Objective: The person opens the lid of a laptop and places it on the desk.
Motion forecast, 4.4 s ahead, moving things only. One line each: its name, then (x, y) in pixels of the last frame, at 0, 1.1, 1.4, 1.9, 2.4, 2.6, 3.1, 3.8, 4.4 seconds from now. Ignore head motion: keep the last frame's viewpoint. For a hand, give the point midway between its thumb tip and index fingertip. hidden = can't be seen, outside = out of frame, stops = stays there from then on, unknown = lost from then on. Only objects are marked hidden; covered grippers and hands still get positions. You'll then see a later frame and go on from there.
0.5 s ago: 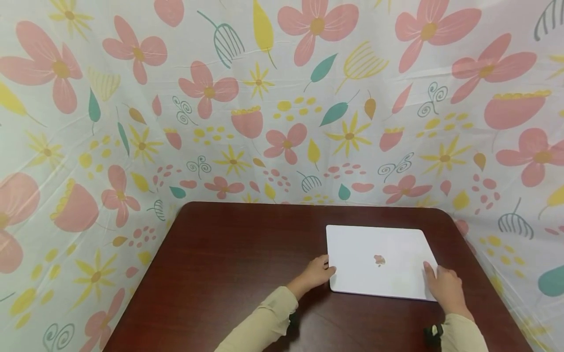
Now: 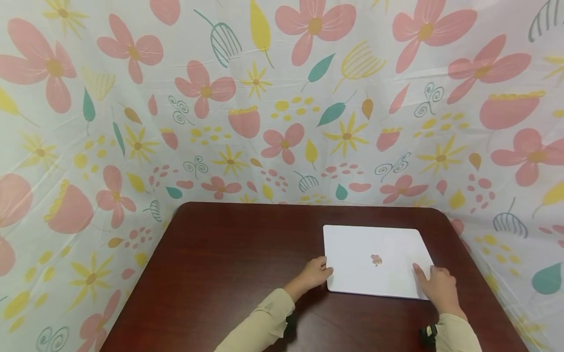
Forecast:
silver laptop: (377, 260) (359, 259) (352, 259) (338, 259) (327, 259) (324, 259) (317, 259) (311, 260) (308, 260)
left hand: (336, 269) (319, 267) (313, 267) (300, 259) (290, 260) (286, 260) (280, 261) (274, 262) (269, 261)
right hand: (435, 267) (414, 266) (406, 266) (392, 267) (382, 268) (378, 268) (372, 267) (366, 269) (362, 269)

